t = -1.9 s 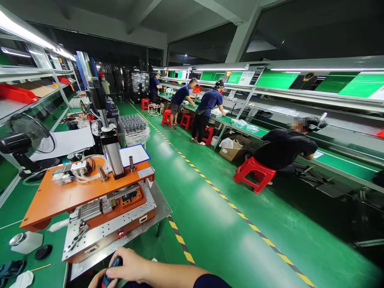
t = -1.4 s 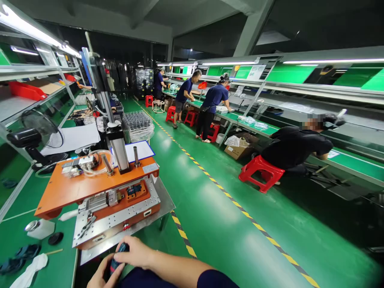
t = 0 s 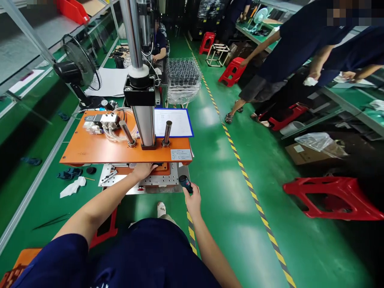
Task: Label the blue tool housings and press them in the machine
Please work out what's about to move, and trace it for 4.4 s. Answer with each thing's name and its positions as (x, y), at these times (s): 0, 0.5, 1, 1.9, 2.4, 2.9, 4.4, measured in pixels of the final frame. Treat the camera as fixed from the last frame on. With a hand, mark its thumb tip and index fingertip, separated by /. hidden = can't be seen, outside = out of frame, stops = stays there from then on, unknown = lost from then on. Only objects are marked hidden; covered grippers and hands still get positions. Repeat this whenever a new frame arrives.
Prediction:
blue tool housing: (186, 184) (183, 177) (139, 217) outside outside stops
blue tool housing: (31, 161) (31, 161) (31, 161) (31, 161) (31, 161) outside outside
clear hinged jig lid: hidden outside outside outside outside (57, 278) (70, 278)
left hand: (157, 166)/(156, 161) (100, 173)/(99, 175) (122, 221)/(120, 208) outside outside/(1, 285) outside outside
right hand: (185, 187)/(187, 184) (182, 176)/(176, 176) (132, 216)/(132, 211) (59, 260)/(63, 256) (40, 214)/(40, 213) (14, 185)/(18, 180) outside

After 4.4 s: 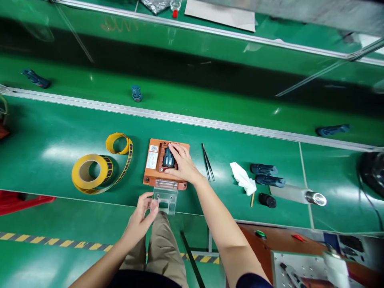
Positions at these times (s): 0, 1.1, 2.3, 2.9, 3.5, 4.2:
black tweezers: (208, 162) (220, 157) (187, 144) (197, 147) stops
clear hinged jig lid: (165, 199) (168, 170) (168, 170) (171, 171) stops
small black and red label: hidden hidden (159, 157) (171, 161) stops
left hand: (155, 208)/(154, 196) (131, 149)/(131, 141) (141, 148)/(131, 142) (166, 190)/(170, 178) (170, 186)/(171, 171) (168, 186)/(172, 172)
right hand: (165, 170)/(168, 144) (210, 167)/(210, 162) (171, 150)/(173, 148) (183, 153)/(184, 152) stops

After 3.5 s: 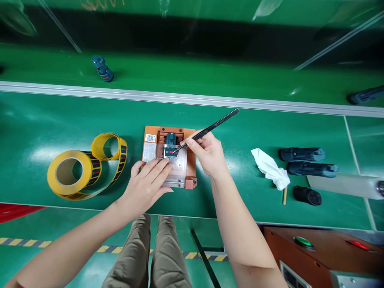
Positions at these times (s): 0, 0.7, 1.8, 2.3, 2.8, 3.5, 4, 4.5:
blue tool housing: (171, 144) (171, 144) (171, 144) (171, 144) (170, 147) (184, 154) hidden hidden
black tweezers: (208, 130) (209, 130) (246, 127) (216, 142) stops
clear hinged jig lid: (172, 166) (172, 166) (172, 164) (170, 201) (167, 201) (167, 201) (167, 201) hidden
small black and red label: (171, 152) (171, 152) (171, 153) (171, 153) (170, 153) (187, 170) hidden hidden
left hand: (171, 186)/(172, 166) (169, 186)/(172, 166) (173, 168)/(168, 138) (160, 216)/(167, 206) (159, 203)/(163, 184) (156, 200)/(162, 185) unknown
right hand: (187, 140)/(189, 139) (188, 140)/(189, 139) (218, 136)/(218, 132) (194, 158)/(188, 147) (177, 159)/(167, 154) (181, 184)/(198, 164) unknown

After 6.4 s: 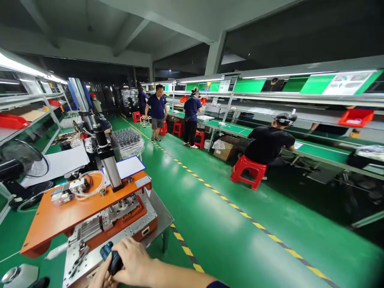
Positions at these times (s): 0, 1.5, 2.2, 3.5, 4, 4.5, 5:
blue tool housing: (112, 257) (121, 273) (121, 278) stops
left hand: (115, 258)/(115, 252) (125, 276)/(122, 268) (125, 282)/(122, 273) (125, 283)/(123, 274) (126, 285)/(124, 275) stops
right hand: (110, 283)/(111, 251) (123, 269)/(123, 263) (120, 278)/(123, 268) (123, 279)/(123, 270) (121, 280)/(123, 272) (120, 281)/(123, 272) (123, 279)/(124, 271)

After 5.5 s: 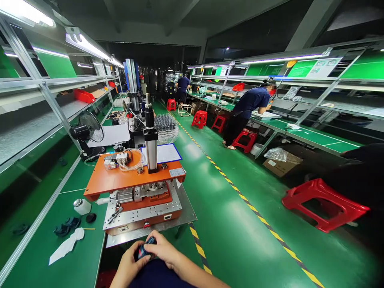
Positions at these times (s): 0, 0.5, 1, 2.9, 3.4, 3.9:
blue tool housing: (145, 248) (147, 247) (147, 243) (159, 196) hidden hidden
left hand: (149, 256)/(147, 245) (150, 257)/(148, 244) (150, 252)/(147, 241) (156, 194)/(151, 193) unknown
right hand: (145, 248)/(148, 242) (146, 248)/(148, 243) (145, 242)/(146, 240) (182, 200)/(182, 200) unknown

